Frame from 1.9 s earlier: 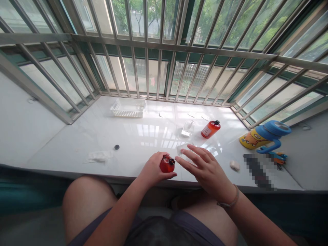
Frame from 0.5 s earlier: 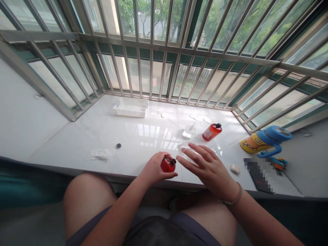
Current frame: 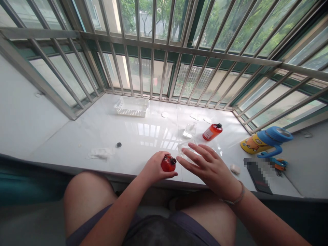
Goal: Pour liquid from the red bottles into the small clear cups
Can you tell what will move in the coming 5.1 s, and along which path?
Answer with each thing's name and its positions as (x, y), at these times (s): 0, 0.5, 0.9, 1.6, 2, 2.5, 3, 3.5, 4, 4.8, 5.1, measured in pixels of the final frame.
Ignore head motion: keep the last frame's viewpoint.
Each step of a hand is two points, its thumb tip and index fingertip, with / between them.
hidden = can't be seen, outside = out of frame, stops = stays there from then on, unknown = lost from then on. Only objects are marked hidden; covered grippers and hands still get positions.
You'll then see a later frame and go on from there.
red bottle: (168, 163) (168, 164) (167, 163) (167, 163) (165, 164) (156, 161) (159, 153) (165, 151) stops
small clear container: (183, 150) (183, 149) (182, 149) (181, 149) (178, 149) (188, 158) (184, 163) stops
black bottle cap: (119, 145) (119, 145) (119, 145) (119, 145) (119, 145) (119, 145) (119, 145) (120, 143) (150, 141) (159, 148) (159, 148)
left hand: (177, 175)/(171, 156) (177, 175)/(170, 157) (177, 175)/(170, 157) (176, 175)/(170, 156) (175, 175)/(169, 156) (166, 171)/(159, 153) (152, 163)/(145, 138) (122, 144)/(123, 142) (152, 144)/(151, 140) (162, 151)/(155, 149) (166, 149)/(156, 147)
right hand: (192, 163)/(178, 161) (190, 164)/(177, 161) (189, 164)/(177, 161) (188, 163)/(175, 160) (187, 162)/(173, 159) (184, 161)/(193, 150) (184, 166)/(189, 154) stops

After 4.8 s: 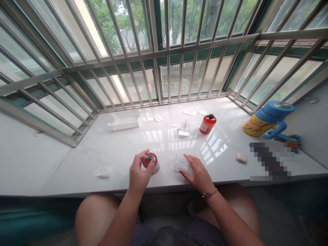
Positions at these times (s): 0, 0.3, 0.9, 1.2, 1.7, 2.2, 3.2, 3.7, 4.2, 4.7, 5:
red bottle: (151, 163) (151, 163) (151, 163) (151, 163) (151, 163) (151, 163) (151, 163) (151, 163) (152, 159) (169, 143) (196, 140)
black bottle cap: (149, 158) (149, 157) (149, 157) (149, 157) (149, 157) (150, 157) (152, 155) (152, 155) (152, 155) (169, 137) (199, 133)
left hand: (153, 160)/(147, 159) (158, 156)/(148, 157) (156, 156)/(150, 152) (157, 157)/(152, 152) (157, 157)/(149, 153) (158, 156)/(154, 156) (160, 155)/(154, 154) (160, 155)/(153, 148) (160, 155)/(157, 155) (176, 138)/(174, 140) (210, 139)/(202, 135)

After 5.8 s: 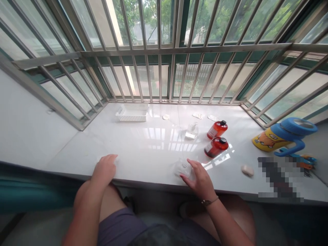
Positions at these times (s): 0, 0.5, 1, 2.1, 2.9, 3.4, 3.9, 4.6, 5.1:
small translucent white cap: (128, 156) (141, 152) (187, 161) (187, 162) (185, 163) stops
left hand: (114, 164)/(119, 157) (141, 156)/(138, 148) (184, 165)/(186, 156) (196, 182)/(188, 154) (192, 178)/(187, 155) (192, 176)/(188, 155) (191, 176)/(188, 156) (192, 175)/(187, 155) (188, 171)/(186, 154)
right hand: (183, 174)/(187, 160) (183, 174)/(188, 160) (183, 174)/(187, 160) (186, 174)/(188, 159) (194, 174)/(196, 161) (191, 175)/(195, 162) (189, 178)/(194, 163) (191, 173)/(195, 161) (183, 164)/(190, 164)

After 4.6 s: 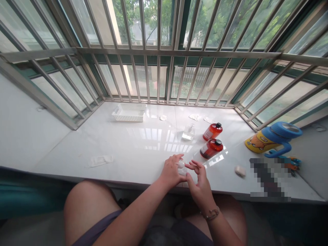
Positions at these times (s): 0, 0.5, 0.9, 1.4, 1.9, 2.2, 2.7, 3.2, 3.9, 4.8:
red bottle: (213, 132) (213, 132) (213, 132) (213, 132) (213, 132) (213, 132) (213, 132) (213, 132) (170, 141) (164, 152)
small clear container: (182, 169) (181, 168) (183, 169) (181, 169) (188, 160) (190, 156) (190, 156) (190, 156) (190, 156) (184, 143)
small clear container: (188, 134) (188, 134) (188, 134) (188, 134) (188, 134) (188, 134) (182, 135) (147, 151) (146, 150) (141, 151)
small translucent white cap: (181, 164) (181, 164) (182, 164) (181, 164) (189, 154) (192, 148) (188, 138) (186, 129) stops
left hand: (188, 176)/(184, 156) (185, 172)/(183, 155) (186, 174)/(184, 156) (185, 173)/(181, 154) (191, 168)/(186, 148) (180, 186)/(183, 174) (152, 171)/(153, 163) (153, 153)/(146, 143) (150, 152)/(148, 146) (145, 152)/(142, 145)
right hand: (188, 173)/(192, 162) (180, 165)/(186, 165) (182, 168)/(186, 164) (181, 166)/(187, 168) (188, 155)/(191, 152) (190, 149)/(190, 145) (181, 127)/(182, 128) (173, 127)/(174, 123) (168, 141)/(166, 133) (184, 142)/(184, 134)

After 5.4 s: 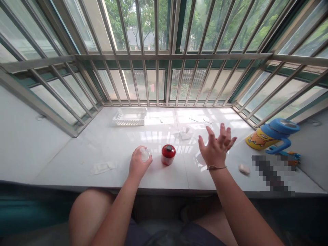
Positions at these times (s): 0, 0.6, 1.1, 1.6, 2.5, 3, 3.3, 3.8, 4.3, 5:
red bottle: (209, 138) (205, 133) (208, 133) stops
red bottle: (168, 155) (168, 155) (168, 155) (173, 167) (182, 167) (180, 166) (181, 167) (185, 170) stops
black bottle cap: (169, 148) (169, 148) (169, 148) (175, 162) (183, 163) (182, 163) (183, 164) stops
left hand: (149, 156)/(146, 149) (149, 156)/(146, 149) (149, 156)/(146, 149) (150, 157)/(147, 150) (179, 174)/(181, 161) (183, 171)/(179, 158) (184, 170)/(183, 164) (181, 170)/(192, 163) (186, 167)/(188, 161) (183, 169)/(188, 162)
right hand: (201, 139)/(207, 128) (202, 130)/(201, 129) (173, 151)/(175, 139) (167, 169)/(171, 159) (175, 169)/(183, 159) stops

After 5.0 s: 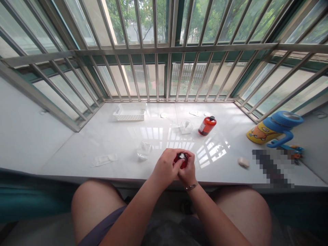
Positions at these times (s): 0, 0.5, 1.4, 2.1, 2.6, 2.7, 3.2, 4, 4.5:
small clear container: (143, 152) (143, 152) (143, 152) (143, 152) (143, 152) (145, 151) (150, 148) (152, 151) (152, 151)
black bottle cap: (181, 156) (179, 160) (172, 156) (123, 155) stops
left hand: (180, 160)/(185, 153) (184, 161)/(189, 157) (172, 160)/(177, 148) (127, 152)/(127, 152) (143, 149)/(140, 141) (147, 147)/(145, 140) (153, 146)/(151, 140) (154, 147)/(154, 141) (154, 147)/(155, 141)

